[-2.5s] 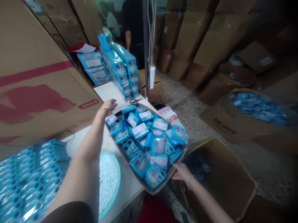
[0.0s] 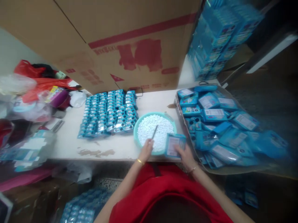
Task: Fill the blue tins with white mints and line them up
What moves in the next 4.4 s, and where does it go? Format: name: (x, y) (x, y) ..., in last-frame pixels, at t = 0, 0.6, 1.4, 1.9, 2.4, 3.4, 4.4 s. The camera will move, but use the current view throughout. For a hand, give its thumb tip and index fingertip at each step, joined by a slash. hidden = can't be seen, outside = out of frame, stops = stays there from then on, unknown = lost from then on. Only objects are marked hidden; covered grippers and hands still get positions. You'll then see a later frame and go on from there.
narrow metal scoop: hidden (147, 139) (149, 126) (149, 123) (146, 120) (150, 125) (152, 131)
blue mint tin: (176, 146) (172, 138) (169, 127) (165, 127) (166, 131) (162, 130) (169, 132)
right hand: (174, 145)/(174, 140) (173, 135)/(174, 133) (171, 131)/(170, 125) (169, 132)/(166, 125) (166, 136)/(168, 130) (161, 135)/(165, 124) (162, 138)/(173, 125)

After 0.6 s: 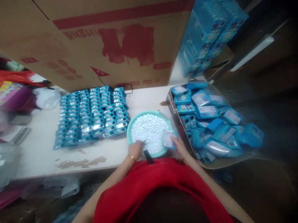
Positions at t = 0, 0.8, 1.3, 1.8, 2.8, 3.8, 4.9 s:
narrow metal scoop: (142, 143) (145, 130) (146, 127) (142, 125) (147, 130) (147, 133) (140, 134)
blue mint tin: (169, 139) (166, 128) (162, 128) (163, 132) (159, 132) (167, 134) (166, 131)
left hand: (143, 145)/(141, 145) (142, 131)/(141, 129) (143, 129)/(140, 129) (136, 129)/(134, 129) (143, 131)/(141, 130) (149, 134)/(148, 134) (138, 134)/(135, 135)
right hand: (171, 137)/(171, 134) (168, 132)/(168, 126) (167, 134)/(164, 127) (164, 138)/(166, 131) (158, 137)/(161, 125) (160, 140)/(170, 126) (158, 138)/(169, 124)

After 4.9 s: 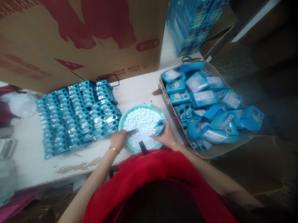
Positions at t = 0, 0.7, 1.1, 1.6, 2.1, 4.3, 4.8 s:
narrow metal scoop: (132, 133) (138, 133) (141, 133) (130, 132) (144, 133) (109, 134) (129, 139)
blue mint tin: (159, 128) (156, 131) (149, 129) (153, 130) (164, 124) (86, 146) (86, 146)
blue mint tin: (203, 98) (203, 98) (203, 98) (203, 98) (203, 98) (200, 96) (189, 122)
left hand: (129, 134)/(128, 135) (132, 135)/(131, 133) (136, 137)/(132, 138) (127, 134)/(126, 135) (139, 133)/(139, 132) (103, 144)/(105, 140) (123, 144)/(124, 142)
right hand: (151, 136)/(161, 120) (156, 136)/(157, 129) (153, 133)/(150, 128) (155, 134)/(155, 127) (162, 129)/(165, 123) (193, 98)/(211, 95) (189, 124)/(199, 115)

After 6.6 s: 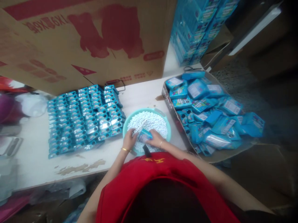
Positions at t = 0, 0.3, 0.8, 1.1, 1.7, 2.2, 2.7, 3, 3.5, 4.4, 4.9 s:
narrow metal scoop: (138, 129) (139, 132) (139, 131) (142, 132) (140, 131) (146, 130) (143, 131) (147, 131) (140, 131) (145, 130) (151, 132)
blue mint tin: (145, 136) (156, 139) (159, 131) (150, 134) (160, 138) (164, 139) (158, 129) (153, 131) (155, 130) (160, 127) (154, 130)
left hand: (137, 133)/(136, 131) (137, 135)/(136, 132) (136, 136)/(134, 132) (136, 139)/(135, 135) (133, 137)/(134, 134) (149, 132)/(149, 129) (138, 135)/(138, 132) (141, 135)/(140, 136) (132, 136)/(133, 134) (138, 135)/(138, 132) (141, 136)/(143, 138)
right hand: (146, 142)/(148, 134) (156, 144)/(154, 135) (153, 140)/(159, 123) (149, 138)/(150, 126) (155, 148)/(161, 130) (167, 142)/(167, 134) (160, 133)/(159, 127) (159, 135)/(154, 129) (161, 134)/(157, 128) (164, 131)/(162, 124) (160, 135)/(155, 128)

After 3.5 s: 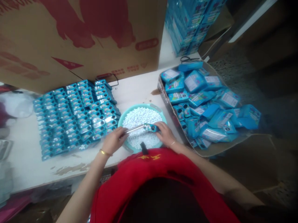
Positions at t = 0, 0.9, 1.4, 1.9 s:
narrow metal scoop: (135, 129) (140, 129) (145, 131) (130, 130)
blue mint tin: (151, 128) (156, 124) (149, 128) (154, 125)
left hand: (127, 135)/(128, 132) (133, 134)/(133, 130) (135, 136)/(138, 137) (125, 135)/(124, 135)

